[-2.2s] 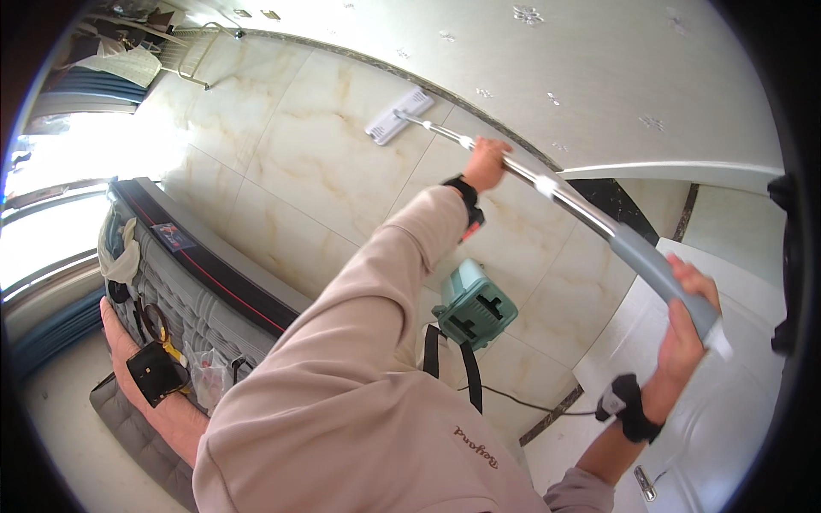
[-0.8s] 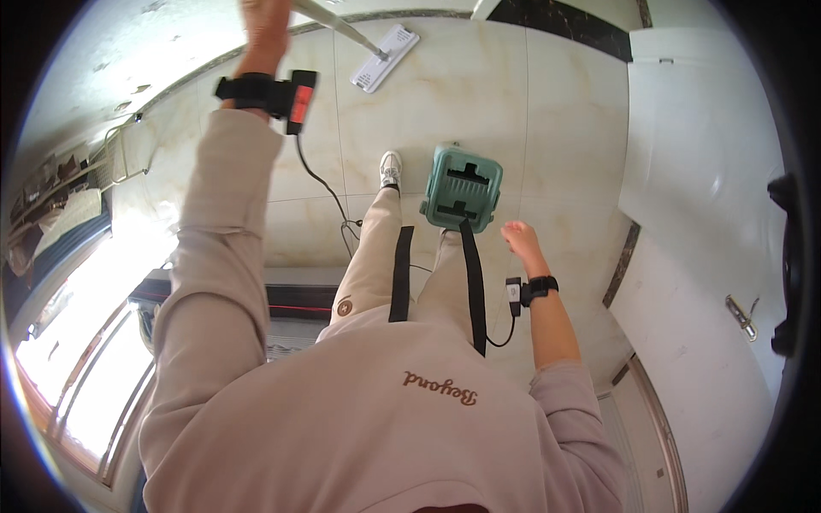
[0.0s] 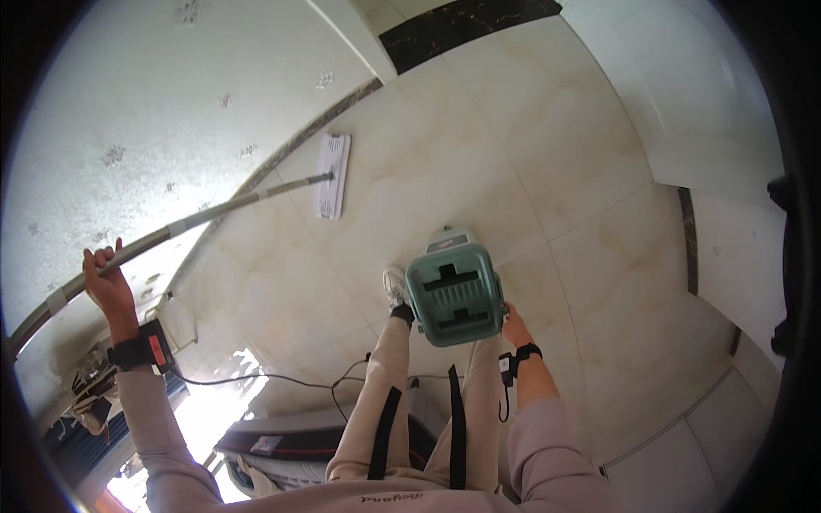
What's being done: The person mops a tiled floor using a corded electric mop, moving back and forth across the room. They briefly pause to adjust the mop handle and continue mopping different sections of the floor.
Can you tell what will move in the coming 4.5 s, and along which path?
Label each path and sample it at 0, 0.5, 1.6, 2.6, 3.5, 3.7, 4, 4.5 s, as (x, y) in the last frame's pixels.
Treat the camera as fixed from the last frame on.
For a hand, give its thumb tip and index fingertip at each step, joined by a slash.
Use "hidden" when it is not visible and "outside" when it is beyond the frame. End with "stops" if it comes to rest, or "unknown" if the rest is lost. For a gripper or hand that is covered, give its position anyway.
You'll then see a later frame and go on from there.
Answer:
flat mop with metal pole and white head: (173, 230) (157, 232) (111, 247) (127, 228) (21, 304) hidden hidden hidden
green mop bucket: (454, 292) (453, 295) (615, 213) outside outside outside stops
left hand: (87, 252)/(95, 265) (100, 233)/(109, 247) (147, 202)/(152, 216) (155, 181)/(159, 189) (151, 171)/(155, 182) (148, 182)/(154, 194) (144, 189)/(150, 200) (133, 183)/(141, 194)
right hand: (505, 321)/(505, 301) (493, 337)/(491, 342) (651, 233)/(651, 251) outside outside stops

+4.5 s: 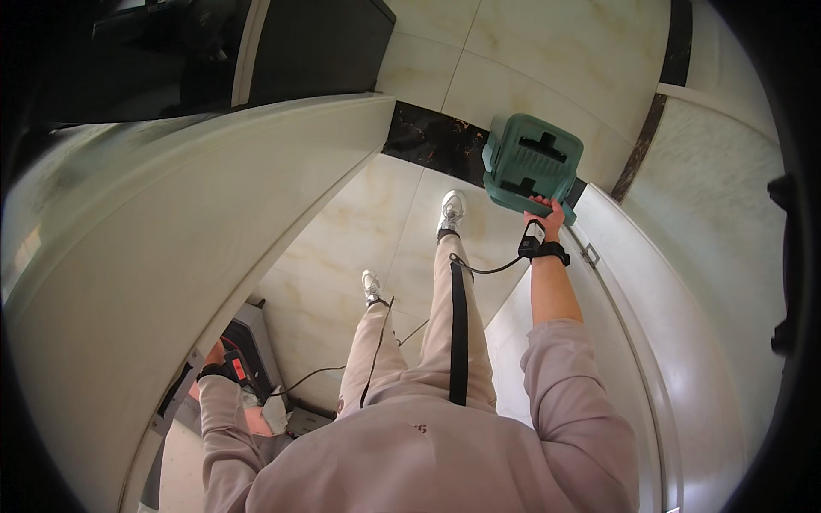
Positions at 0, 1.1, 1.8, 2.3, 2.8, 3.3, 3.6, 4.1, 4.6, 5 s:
flat mop with metal pole and white head: (154, 475) (174, 382) (189, 365) (193, 364) (197, 353) (189, 331) (203, 313) (334, 302) (337, 347) (303, 320)
left hand: (198, 319)/(195, 309) (202, 317)/(199, 307) (205, 317)/(206, 312) (208, 316)/(207, 315) (208, 315)/(203, 311) (210, 301)/(209, 298) (231, 290)/(229, 287) (323, 301)/(319, 295) (351, 298)/(346, 289) (348, 301)/(351, 301)
right hand: (552, 197)/(549, 202) (522, 219)/(519, 219) (516, 199)/(522, 192) (520, 194)/(523, 186) (523, 207)/(521, 201) (497, 253)/(497, 242) (455, 332)/(458, 316) (378, 484)/(370, 438) (403, 471)/(409, 438) (393, 486)/(397, 457)

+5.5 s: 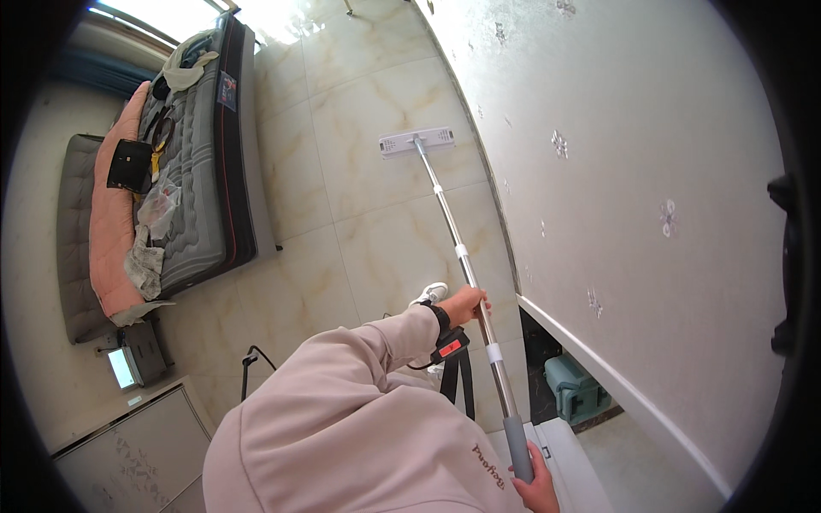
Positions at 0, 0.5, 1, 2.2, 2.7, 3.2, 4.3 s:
flat mop with metal pole and white head: (471, 280) (443, 190) (424, 153) (478, 356) (475, 315) (483, 409) (475, 407)
left hand: (485, 292)/(484, 296) (458, 204)/(457, 209) (443, 185)/(436, 193) (487, 334)/(483, 338) (481, 293)/(473, 298) (491, 382)/(485, 388) (479, 379)/(472, 384)
right hand: (512, 481)/(529, 444) (480, 330)/(492, 293) (441, 244)/(452, 214) outside/(492, 491) (479, 454)/(490, 422) outside outside

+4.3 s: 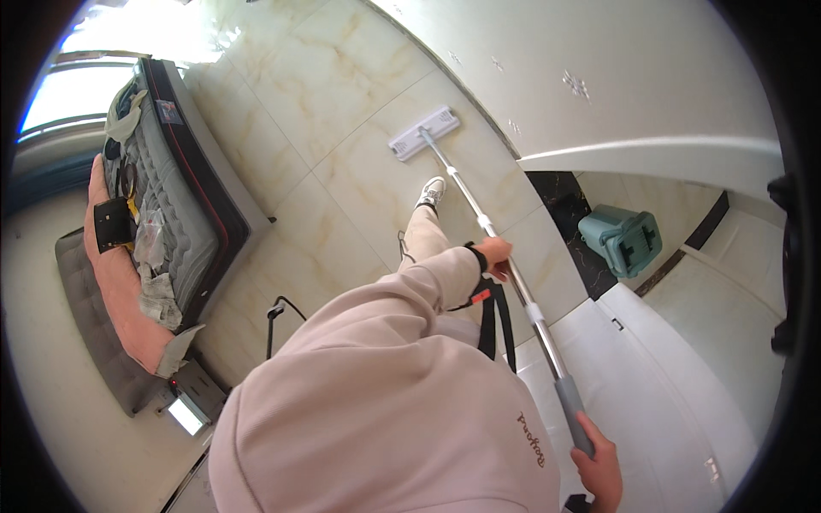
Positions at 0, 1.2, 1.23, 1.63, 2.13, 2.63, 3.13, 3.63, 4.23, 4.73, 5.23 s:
flat mop with metal pole and white head: (511, 269) (422, 224) (436, 233) (507, 286) (371, 204) (393, 233) (488, 299) (333, 239) (397, 277) (401, 292) (289, 248)
left hand: (509, 249)/(505, 259) (434, 250)/(428, 240) (444, 258)/(438, 248) (510, 263)/(510, 267) (382, 186)/(385, 193) (413, 225)/(409, 228) (503, 279)/(504, 283) (354, 216)/(352, 221) (428, 276)/(427, 278) (425, 265)/(419, 263) (315, 233)/(317, 238)
right hand: (577, 454)/(582, 417) (511, 386)/(503, 348) (523, 400)/(517, 362) (582, 494)/(585, 461) (472, 349)/(458, 306) (482, 371)/(467, 335) (562, 484)/(563, 455) (393, 346)/(381, 315) (481, 452)/(472, 419) (494, 486)/(489, 451) (343, 332)/(331, 309)

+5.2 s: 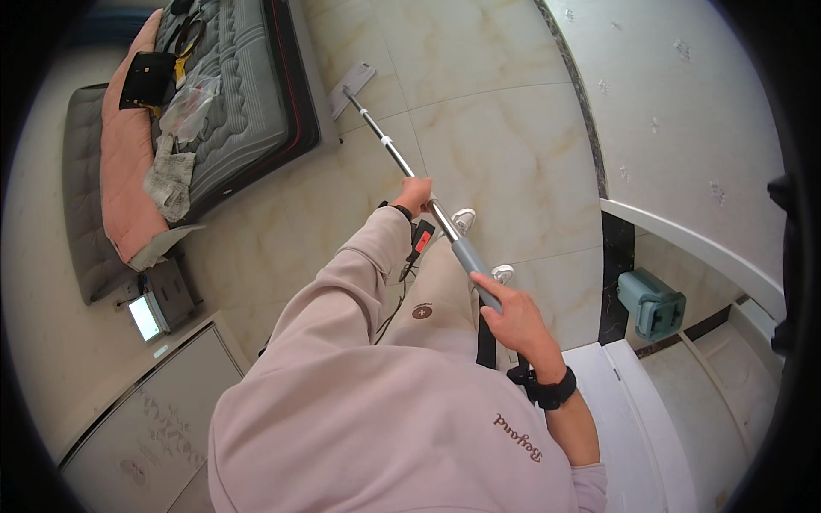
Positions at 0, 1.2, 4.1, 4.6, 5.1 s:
flat mop with metal pole and white head: (417, 186) (471, 229) (656, 459) (672, 416) (722, 441)
left hand: (431, 181)/(426, 186) (470, 202)/(470, 205) (672, 435)/(664, 442) (687, 363)/(681, 371) (683, 338)/(681, 343)
right hand: (493, 314)/(481, 282) (568, 406)/(565, 372) unknown

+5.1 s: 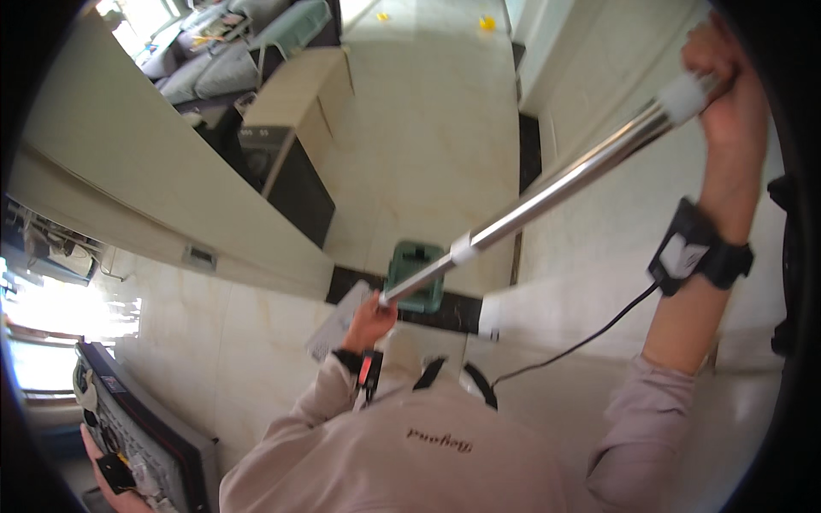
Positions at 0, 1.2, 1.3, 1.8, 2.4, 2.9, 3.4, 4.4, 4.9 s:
flat mop with metal pole and white head: (513, 221) (442, 115) (445, 112) (441, 155) (461, 168) (463, 177) (448, 166) (365, 164) (317, 215)
left hand: (374, 291)/(381, 293) (379, 261)/(385, 258) (384, 258)/(390, 254) (415, 212)/(419, 209) (437, 214)/(441, 214) (439, 220)/(442, 221) (429, 215)/(432, 215) (388, 241)/(390, 232) (399, 257)/(390, 263)

